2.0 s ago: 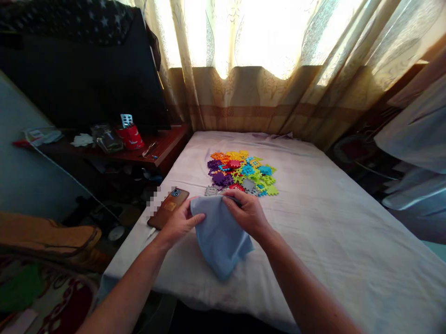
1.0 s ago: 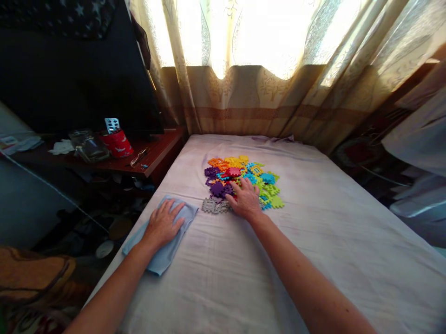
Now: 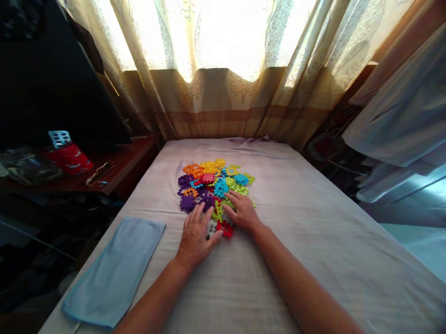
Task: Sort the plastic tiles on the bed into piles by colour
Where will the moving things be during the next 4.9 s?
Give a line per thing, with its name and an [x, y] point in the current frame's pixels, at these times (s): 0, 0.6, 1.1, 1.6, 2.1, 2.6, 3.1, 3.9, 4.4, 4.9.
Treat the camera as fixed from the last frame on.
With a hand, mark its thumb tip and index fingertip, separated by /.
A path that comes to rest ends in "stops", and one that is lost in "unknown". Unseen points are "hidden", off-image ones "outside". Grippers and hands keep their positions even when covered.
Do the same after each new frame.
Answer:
green triangular tile: hidden hidden hidden hidden hidden [259, 217] [257, 220] [283, 214] stops
left hand: [218, 230]/[212, 207] [198, 173]/[196, 170] [206, 189]/[204, 185] [223, 246]/[205, 214] [228, 236]/[221, 211] [208, 238]/[207, 221] [210, 240]/[210, 222] [221, 229]/[220, 216] [203, 222]/[199, 205] [209, 223]/[204, 205]
right hand: [225, 204]/[223, 194] [236, 169]/[235, 167] [238, 192]/[239, 184] [237, 211]/[241, 199] [255, 213]/[249, 205] [222, 239]/[219, 223] [254, 218]/[251, 210] [243, 203]/[242, 197] [226, 194]/[222, 188] [268, 218]/[263, 211]

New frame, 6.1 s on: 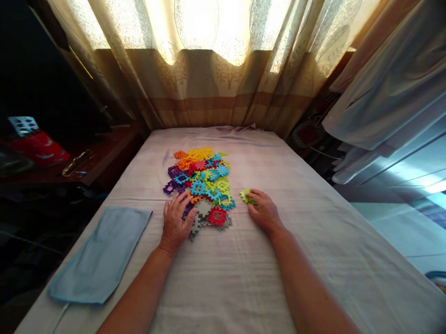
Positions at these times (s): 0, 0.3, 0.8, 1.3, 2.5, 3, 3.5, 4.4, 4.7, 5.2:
green plastic tile: hidden hidden hidden hidden [218, 197] [223, 191] [248, 192] [249, 194] hidden hidden
green cut-out tile: hidden hidden hidden hidden hidden hidden [197, 220] [199, 208] [247, 187] [254, 190]
left hand: [192, 209]/[192, 198] [188, 206]/[190, 197] [203, 218]/[204, 203] [200, 216]/[202, 209] [202, 223]/[199, 212] [199, 220]/[198, 210] [191, 211]/[191, 206] [180, 206]/[182, 203] [182, 207]/[184, 203] [184, 208]/[186, 203]
right hand: [251, 204]/[244, 196] [250, 203]/[244, 197] [225, 205]/[224, 205] [255, 196]/[254, 196] [212, 204]/[214, 199] [227, 191]/[228, 192] [255, 196]/[255, 192] [204, 210]/[203, 214] [251, 184]/[248, 182] [230, 190]/[228, 189]

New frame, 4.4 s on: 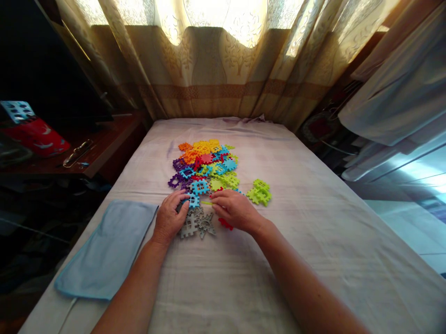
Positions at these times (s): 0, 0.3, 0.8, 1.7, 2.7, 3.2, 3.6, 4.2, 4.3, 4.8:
green cut-out tile: [207, 203] [256, 183] [265, 186] hidden hidden hidden hidden hidden hidden hidden
green plastic tile: hidden [230, 179] [230, 179] [230, 179] [261, 187] [261, 185] [277, 185] [277, 185] [277, 185] hidden
green cut-out tile: hidden hidden hidden hidden [234, 183] [234, 183] [234, 183] [234, 183] [234, 182] [269, 189]
right hand: [212, 206]/[211, 209] [261, 180]/[257, 177] [239, 185]/[237, 184] [229, 182]/[229, 183] [267, 185]/[269, 178] [254, 191]/[254, 182] [243, 188]/[243, 180] [237, 189]/[235, 186] [237, 189]/[234, 186] [279, 191]/[277, 188]

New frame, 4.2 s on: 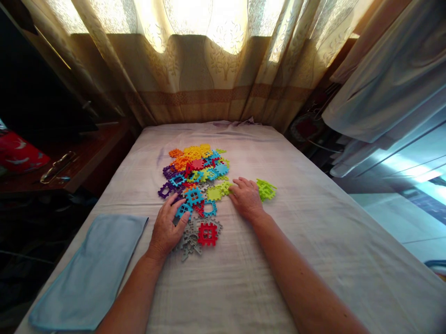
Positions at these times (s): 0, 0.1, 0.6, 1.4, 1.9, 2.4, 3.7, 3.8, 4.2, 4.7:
green cut-out tile: [227, 187] [227, 187] [262, 192] [263, 190] hidden hidden hidden hidden hidden hidden
green solid square tile: [215, 193] [215, 193] [215, 193] [215, 193] [214, 193] [222, 191] [256, 187] [256, 187] hidden hidden
green square frame tile: hidden hidden [223, 189] [223, 189] [223, 189] [223, 189] [221, 190] [223, 193] [255, 177] [262, 184]
right hand: [230, 194]/[228, 191] [230, 194]/[227, 191] [271, 193]/[269, 191] [234, 202]/[229, 196] [220, 201]/[216, 197] [225, 197]/[224, 198] [225, 197]/[222, 194] [225, 198]/[223, 198] [253, 182]/[253, 181] [259, 182]/[260, 181]

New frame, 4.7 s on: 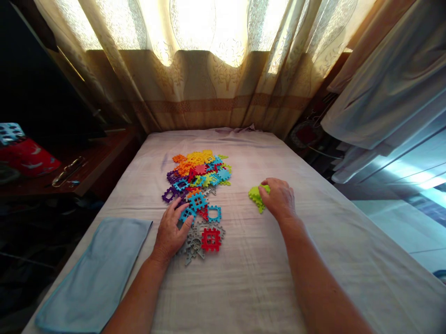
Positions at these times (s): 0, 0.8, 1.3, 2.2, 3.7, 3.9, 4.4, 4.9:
green cut-out tile: hidden hidden [220, 190] [223, 190] [266, 191] hidden hidden hidden
green solid square tile: hidden hidden hidden [208, 180] [208, 180] [209, 180] [265, 181] [258, 191]
left hand: [190, 216]/[189, 205] [189, 215]/[183, 199] [213, 254]/[211, 217] [218, 229]/[214, 208] [210, 220]/[211, 209] stops
right hand: [261, 188]/[261, 186] [200, 200]/[200, 195] [217, 192]/[219, 180] [223, 193]/[223, 185] [209, 183]/[213, 179] [213, 181]/[214, 177] [273, 179]/[271, 180] [262, 174]/[260, 175]

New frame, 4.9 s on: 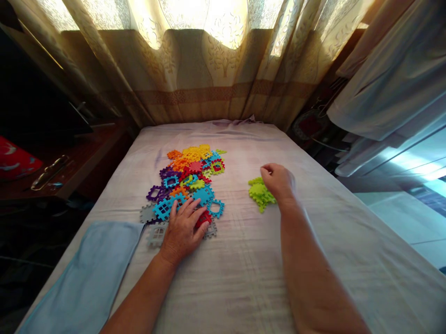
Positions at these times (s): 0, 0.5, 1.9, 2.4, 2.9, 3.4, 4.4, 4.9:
green plastic tile: [198, 185] [196, 185] [259, 182] hidden hidden hidden hidden hidden
small green frame tile: hidden [187, 181] [187, 181] [188, 177] [267, 173] [259, 177] hidden hidden
left hand: [206, 222]/[207, 209] [203, 221]/[206, 210] [184, 214]/[190, 208] [176, 208]/[180, 201] [178, 208]/[182, 201] [195, 198]/[194, 187] [191, 170]/[192, 164] [220, 190]/[222, 178]
right hand: [263, 170]/[260, 170] [198, 188]/[198, 180] [206, 182]/[203, 180] [191, 184]/[191, 183] [267, 179]/[266, 179] [254, 174]/[253, 176] [215, 155]/[209, 155] [221, 165]/[219, 157]

